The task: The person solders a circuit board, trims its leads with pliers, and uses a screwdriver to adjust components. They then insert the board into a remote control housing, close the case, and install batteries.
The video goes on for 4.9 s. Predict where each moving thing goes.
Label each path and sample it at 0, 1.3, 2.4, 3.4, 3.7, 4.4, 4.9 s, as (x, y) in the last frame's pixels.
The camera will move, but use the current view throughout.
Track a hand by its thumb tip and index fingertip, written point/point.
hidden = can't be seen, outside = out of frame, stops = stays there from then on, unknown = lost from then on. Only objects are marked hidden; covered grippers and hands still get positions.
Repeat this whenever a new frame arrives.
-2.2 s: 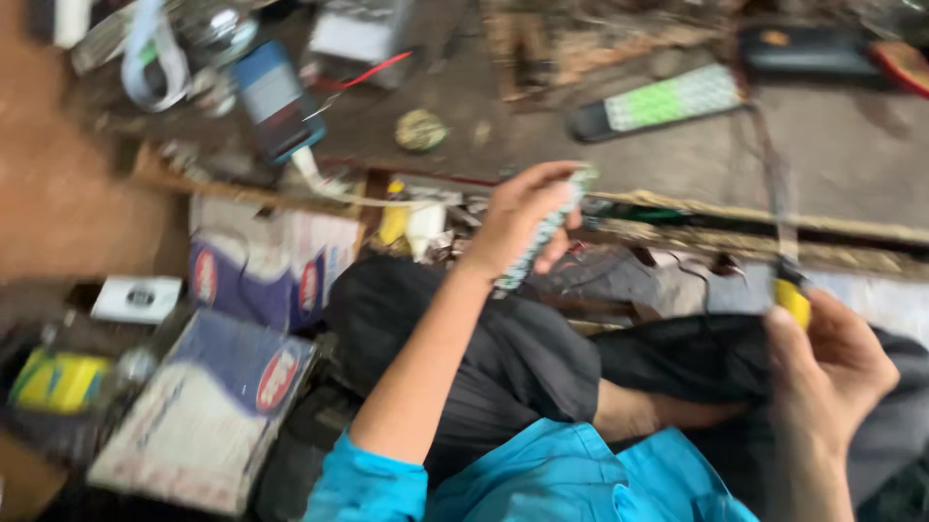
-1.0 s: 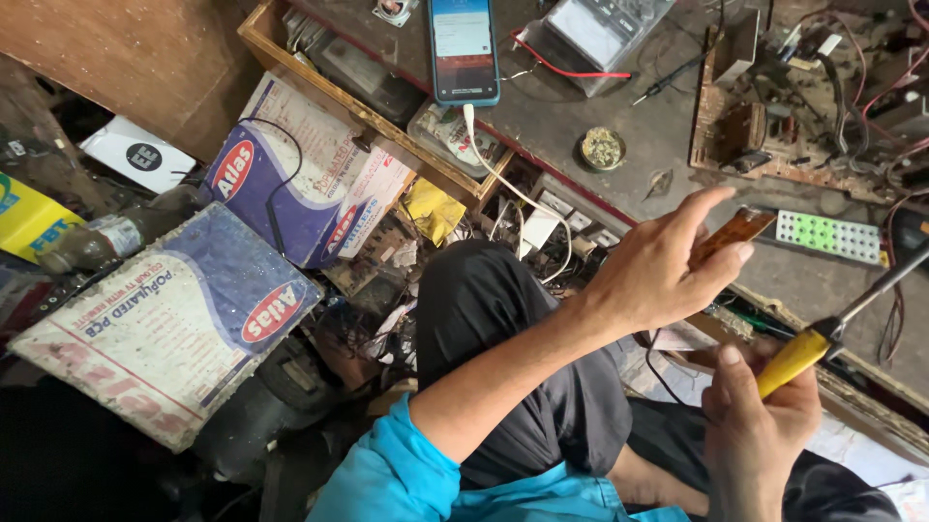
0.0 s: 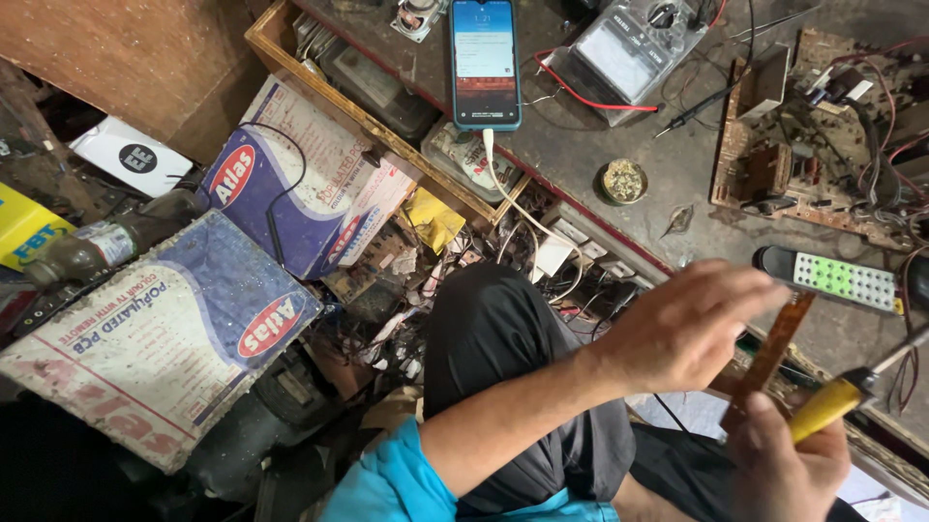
green remote circuit board: (769, 355) (709, 344) (790, 406) (818, 421) stops
yellow soldering iron: (859, 384) (856, 449) outside (927, 515) (907, 499) stops
left hand: (753, 331)/(779, 287) (736, 339)/(736, 293) (821, 377)/(843, 345) (855, 387)/(862, 366) stops
right hand: (761, 402)/(776, 408) (854, 494)/(874, 472) outside outside outside outside outside

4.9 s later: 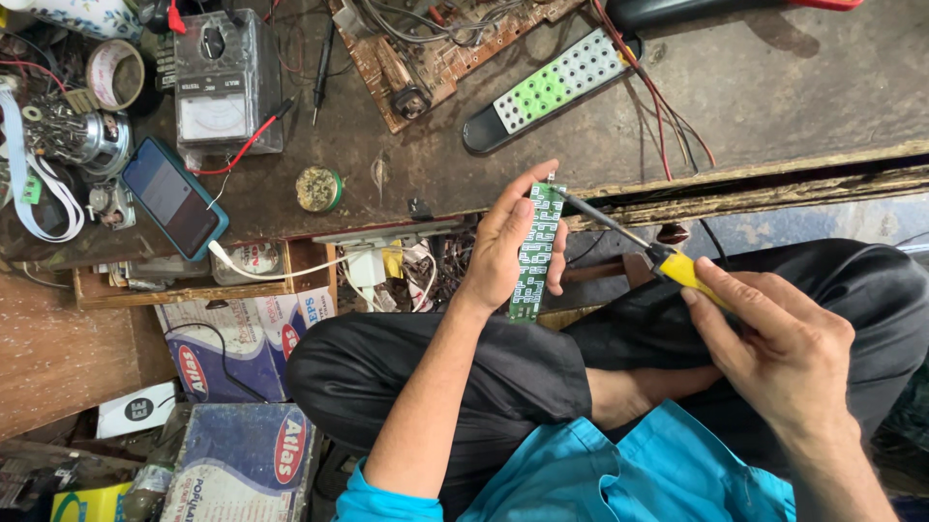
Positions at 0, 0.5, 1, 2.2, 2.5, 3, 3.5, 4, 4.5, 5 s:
green remote circuit board: (537, 251) (537, 253) (536, 255) (534, 256) (532, 256) (556, 252) (680, 215) (721, 226) (723, 232) (722, 246)
yellow soldering iron: (658, 255) (654, 259) (655, 261) (653, 263) (701, 260) (770, 267) (872, 312) (840, 313) (830, 310) (814, 312)
left hand: (522, 203)/(552, 162) (522, 204)/(552, 166) (522, 206)/(553, 168) (522, 209)/(549, 169) (520, 203)/(548, 166) (532, 225)/(555, 160) (658, 127)/(728, 53) (708, 128)/(744, 63) (712, 137)/(748, 75) (709, 157)/(746, 93)
right hand: (692, 296)/(703, 258) (689, 299)/(700, 264) (689, 303)/(699, 265) (687, 304)/(697, 266) (732, 299)/(752, 268) (781, 317)/(801, 287) (887, 395)/outside (869, 401)/(924, 357) (862, 391)/(913, 346) (845, 394)/(893, 351)

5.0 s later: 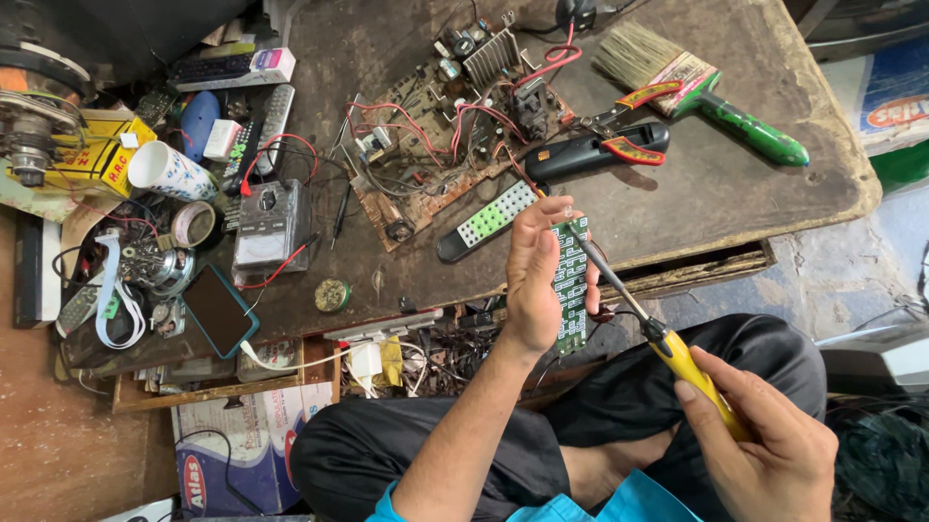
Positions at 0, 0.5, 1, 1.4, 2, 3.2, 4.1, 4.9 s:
green remote circuit board: (570, 286) (564, 291) (559, 290) (565, 291) (562, 298) (422, 271) (446, 258) (371, 281)
yellow soldering iron: (655, 332) (680, 327) (669, 327) (669, 324) (696, 316) hidden hidden hidden
wooden tool drawer: (656, 280) (656, 280) (656, 280) (656, 280) (656, 280) (593, 305) (572, 318) (572, 318)
left hand: (547, 235)/(565, 203) (537, 235)/(555, 204) (533, 235)/(553, 206) (541, 240)/(559, 210) (534, 241)/(555, 212) (374, 223)/(388, 192) (400, 214)/(411, 187) (325, 257)/(365, 244)
right hand: (685, 387)/(704, 352) (706, 385)/(727, 351) (698, 379)/(719, 347) (698, 378)/(717, 343) (721, 373)/(746, 348) (554, 290)/(555, 278) (568, 373)/(569, 353) (641, 408)/(627, 365)

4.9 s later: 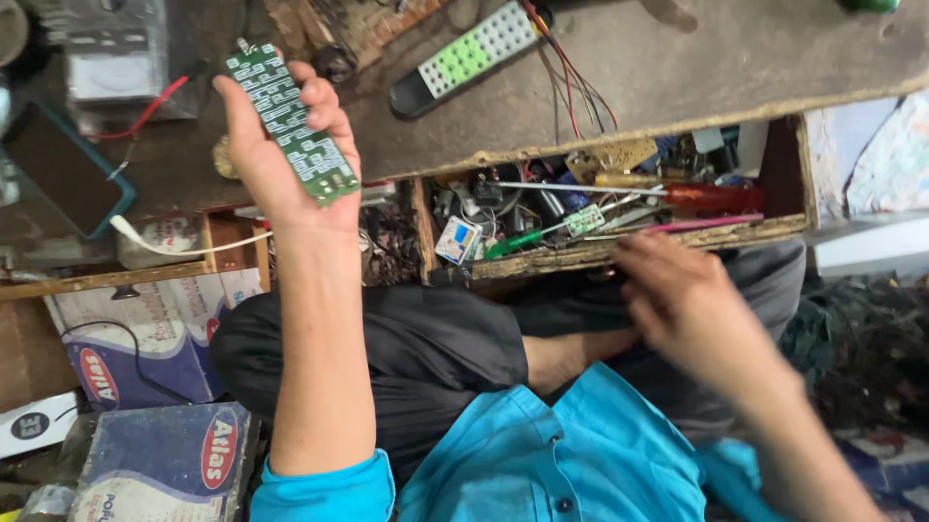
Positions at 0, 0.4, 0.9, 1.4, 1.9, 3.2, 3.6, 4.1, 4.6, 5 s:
green remote circuit board: (292, 123) (391, 122) (341, 126) (136, 244) (122, 307) (589, 187) (614, 208) (634, 127) (635, 135) (627, 143)
wooden tool drawer: (610, 206) (610, 206) (610, 206) (577, 198) (590, 221) (645, 202) stops
yellow toothbrush: hidden hidden hidden hidden (589, 159) (768, 192) (790, 142) (814, 172) (799, 137) (717, 182)
red-handled long screwdriver: (646, 191) (646, 191) (634, 178) (660, 211) stops
left hand: (212, 76)/(277, 61) (331, 80)/(374, 67) (293, 102)/(331, 69) (86, 256)/(106, 205) (69, 321)/(99, 284) (570, 201)/(582, 152) (645, 223)/(633, 176) (667, 129)/(650, 96) (675, 134)/(654, 98) (669, 145)/(646, 108)
right hand: (633, 296)/(624, 249) (643, 183)/(641, 169) (722, 187)/(717, 170) (607, 270)/(609, 233) (620, 303)/(613, 275) (674, 248)/(682, 208) (680, 197)/(686, 162) (788, 205)/(806, 163) (778, 188)/(807, 141) (739, 218)/(767, 172)

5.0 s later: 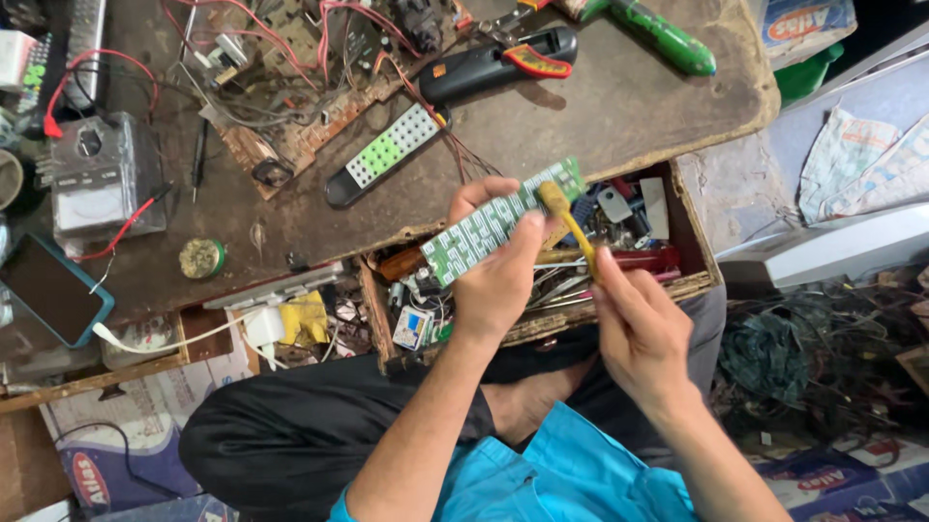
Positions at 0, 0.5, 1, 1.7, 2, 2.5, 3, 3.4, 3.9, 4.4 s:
green remote circuit board: (502, 222) (491, 236) (501, 259) (500, 325) (476, 311) (486, 300) (499, 295) (499, 298) (500, 304) (482, 310)
yellow toothbrush: (584, 244) (680, 200) (627, 248) (626, 186) (571, 148) stops
left hand: (536, 220)/(512, 192) (516, 231)/(508, 205) (470, 182)/(533, 176) (494, 259)/(540, 236) (462, 256)/(498, 216) (479, 248)/(504, 208) (502, 261)/(513, 213) (501, 263)/(519, 219) (503, 266)/(523, 224) (466, 253)/(504, 221)
right hand: (615, 270)/(621, 232) (669, 242)/(687, 204) (636, 292)/(647, 249) (643, 227)/(632, 188) (611, 165)/(592, 139) (520, 261)/(527, 231) (516, 261)/(523, 229) (518, 263)/(526, 234) (522, 263)/(533, 243) (516, 264)/(525, 238)

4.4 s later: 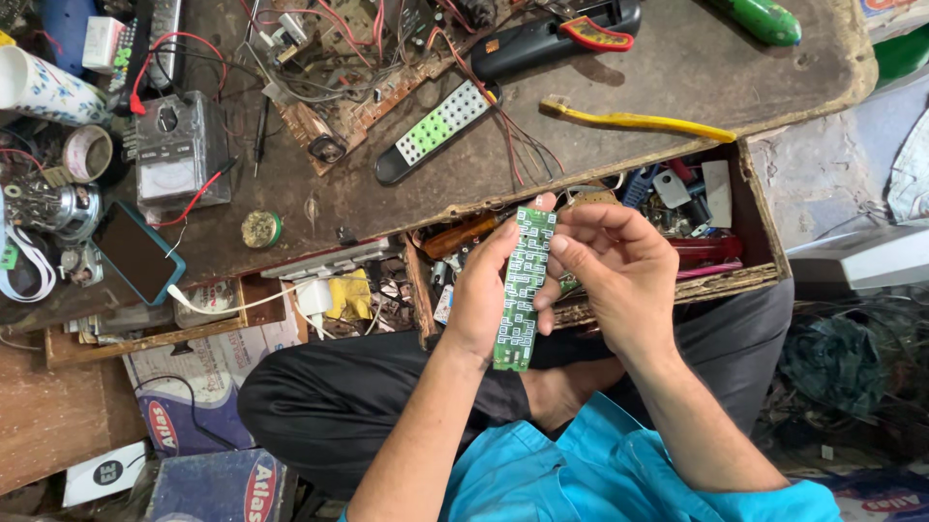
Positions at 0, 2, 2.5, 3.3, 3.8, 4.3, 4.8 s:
green remote circuit board: (524, 287) (453, 330) (468, 335) (395, 329) (370, 339) (406, 349) (436, 349)
red and yellow pliers: (585, 13) outside outside (597, 318) (501, 342) (496, 367) (513, 324)
left hand: (510, 227)/(551, 197) (447, 281)/(477, 256) (467, 284)/(497, 261) (387, 280)/(397, 243) (354, 291)/(372, 257) (395, 296)/(417, 267) (436, 291)/(451, 264)
right hand: (561, 242)/(573, 215) (572, 7)/outside outside (593, 334)/(597, 304) (502, 363)/(487, 308) (513, 404)/(466, 322) (523, 351)/(494, 277)

